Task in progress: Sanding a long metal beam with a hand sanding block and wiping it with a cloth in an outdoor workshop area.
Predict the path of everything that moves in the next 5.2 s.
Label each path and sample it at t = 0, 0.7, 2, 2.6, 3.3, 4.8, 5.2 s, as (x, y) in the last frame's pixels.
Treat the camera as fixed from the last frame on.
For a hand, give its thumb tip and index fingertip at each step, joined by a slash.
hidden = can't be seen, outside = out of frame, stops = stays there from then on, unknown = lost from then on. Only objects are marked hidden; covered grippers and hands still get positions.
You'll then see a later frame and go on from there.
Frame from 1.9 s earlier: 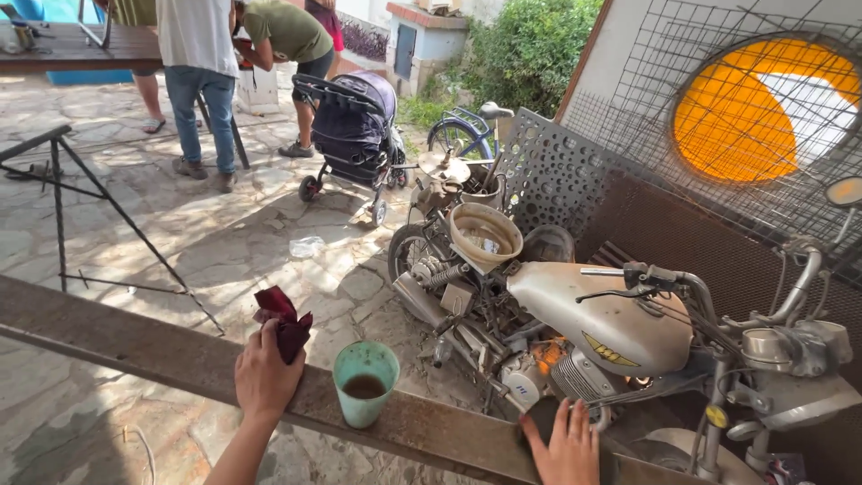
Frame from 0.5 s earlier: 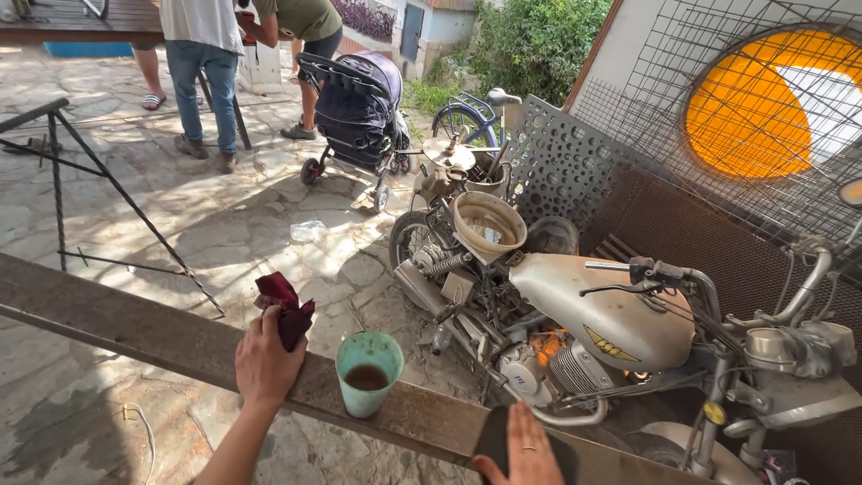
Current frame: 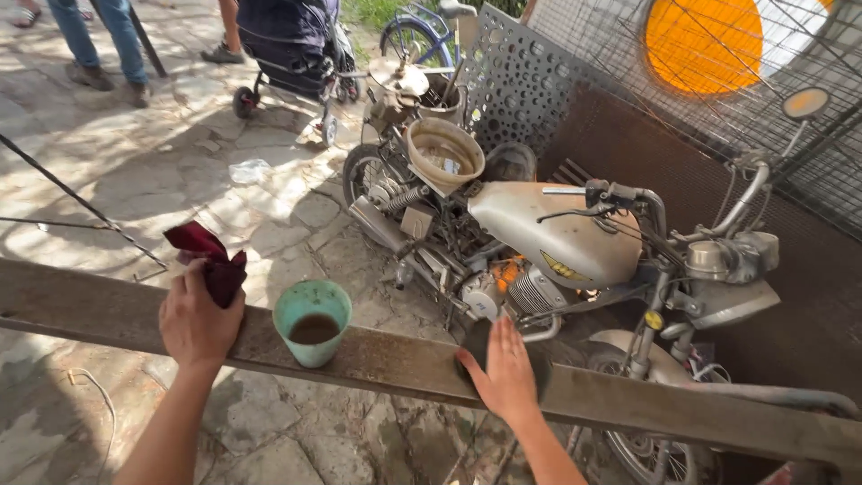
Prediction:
dark sandpaper sheet: (504, 361) (514, 378) (418, 370) (439, 353) (420, 349) (608, 409) (515, 401)
right hand: (459, 350)/(496, 319) (471, 368)/(511, 335) (365, 394)/(399, 326) (383, 360)/(425, 312) (366, 356)/(410, 310) (567, 380)/(615, 367) (457, 401)/(510, 356)

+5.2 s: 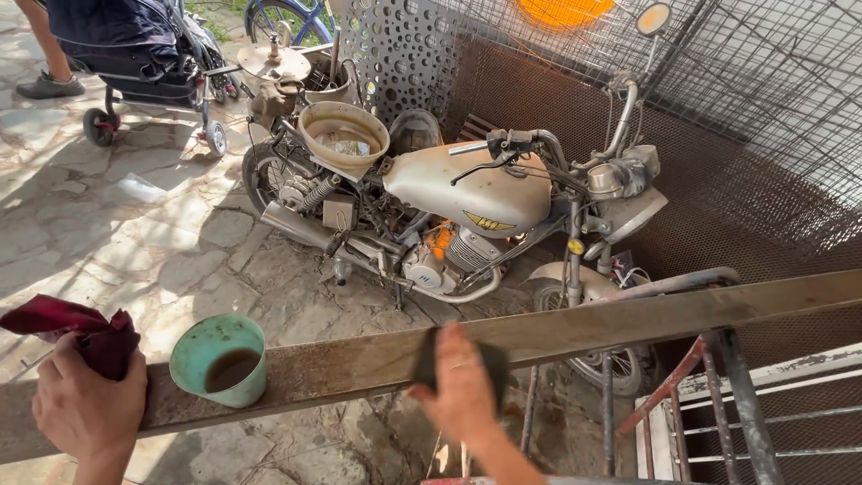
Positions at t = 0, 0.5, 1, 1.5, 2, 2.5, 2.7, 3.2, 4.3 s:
dark sandpaper sheet: (459, 369) (449, 348) (484, 354) (500, 371) (467, 351) (365, 374) (425, 356) (440, 360) (505, 357)
right hand: (406, 388)/(445, 328) (391, 358)/(434, 309) (428, 347)/(480, 310) (448, 354)/(501, 328) (411, 334)/(467, 306) (306, 420)/(344, 331) (369, 371)/(407, 316) (393, 378)/(422, 317) (463, 333)/(513, 318)

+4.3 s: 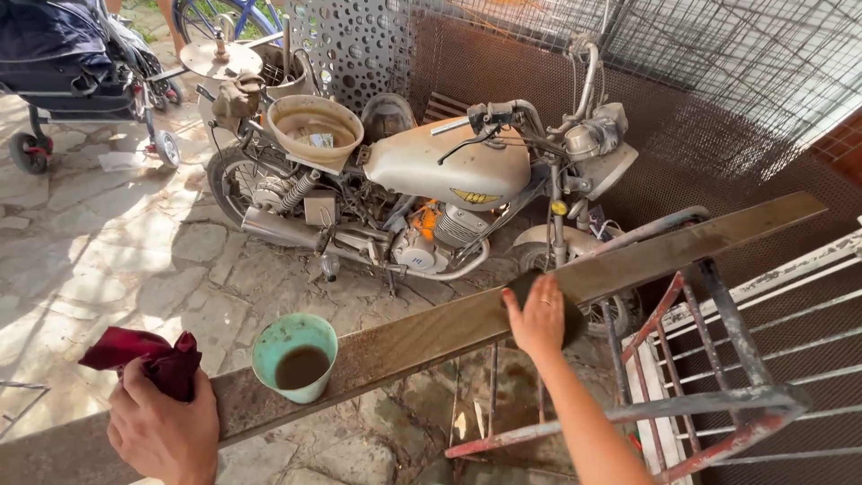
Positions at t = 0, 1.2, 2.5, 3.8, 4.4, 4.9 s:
dark sandpaper sheet: (543, 307) (410, 337) (519, 285) (508, 332) (518, 311) (508, 305)
right hand: (504, 291)/(541, 272) (361, 374)/(390, 309) (484, 298)/(510, 260) (482, 353)/(497, 320) (494, 304)/(498, 293) (483, 298)/(494, 292)

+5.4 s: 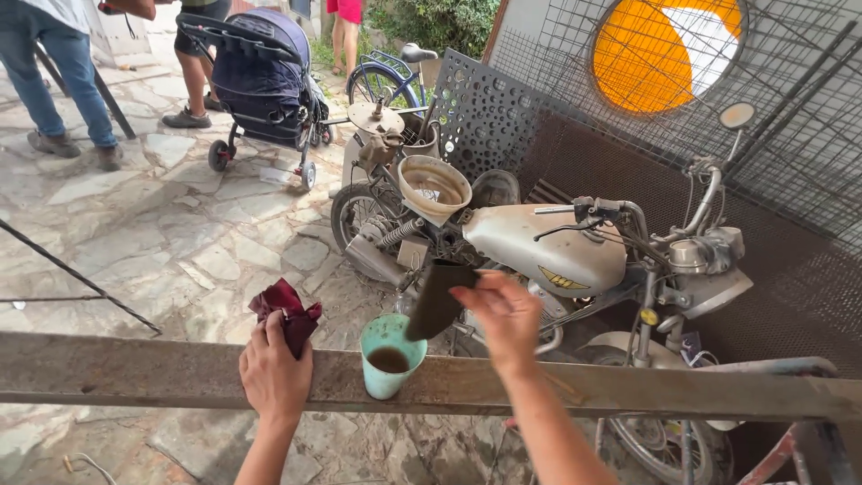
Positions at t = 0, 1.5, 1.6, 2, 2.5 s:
dark sandpaper sheet: (438, 299) (392, 341) stops
maroon cloth: (287, 313) (611, 416) (619, 420) (698, 444) (761, 388)
right hand: (460, 297)/(472, 289) (651, 433)/(614, 395) (655, 431)/(625, 397) (735, 434)/(729, 409) (760, 369)/(782, 361)

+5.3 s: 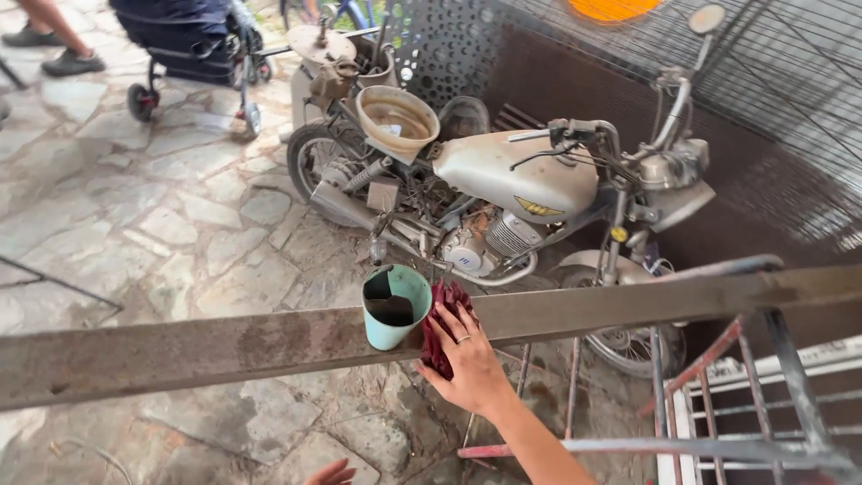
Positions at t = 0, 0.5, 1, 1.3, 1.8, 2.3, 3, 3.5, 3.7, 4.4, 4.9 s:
dark sandpaper sheet: (387, 299) (387, 299) (387, 299) (387, 299) (370, 294) (380, 294) (463, 226) (483, 322) (479, 326) (478, 340) (498, 330)
maroon cloth: (446, 326) (419, 393) (310, 427) (207, 460) (253, 318) stops
right hand: (417, 368)/(429, 317) (407, 441)/(406, 388) (245, 467)/(255, 453) (259, 470)/(233, 448) (365, 321)/(376, 296) (369, 289)/(375, 285) (511, 200)/(509, 202) (499, 358)/(497, 350) (480, 331)/(492, 292) (429, 332)/(458, 288) (452, 316)/(471, 282)

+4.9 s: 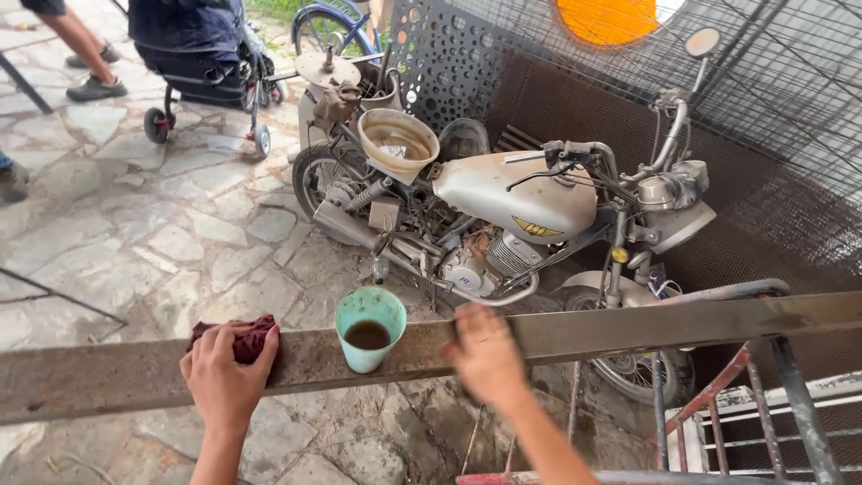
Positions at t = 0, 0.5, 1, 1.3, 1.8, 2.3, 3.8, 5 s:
dark sandpaper sheet: (485, 350) (506, 340) (460, 330) (491, 337) (445, 338) (414, 366) (405, 323) (380, 336)
maroon cloth: (238, 338) (236, 335) (233, 336) (115, 344) (129, 366) (129, 366) (150, 358) (148, 357)
mint green plastic cup: (369, 329) (369, 329) (369, 329) (369, 329) (369, 329) (245, 334) stops
left hand: (272, 332)/(245, 333) (272, 330)/(243, 331) (268, 330)/(243, 328) (178, 321)/(132, 328) (394, 378)/(317, 312) (290, 352)/(235, 333) (189, 322)/(177, 305) (188, 322)/(176, 310)
right hand: (437, 336)/(458, 302) (461, 311)/(490, 289) (424, 309)/(452, 284) (441, 315)/(474, 289) (405, 326)/(432, 293) (367, 366)/(401, 315) (362, 314)/(408, 288) (333, 327)/(379, 292)

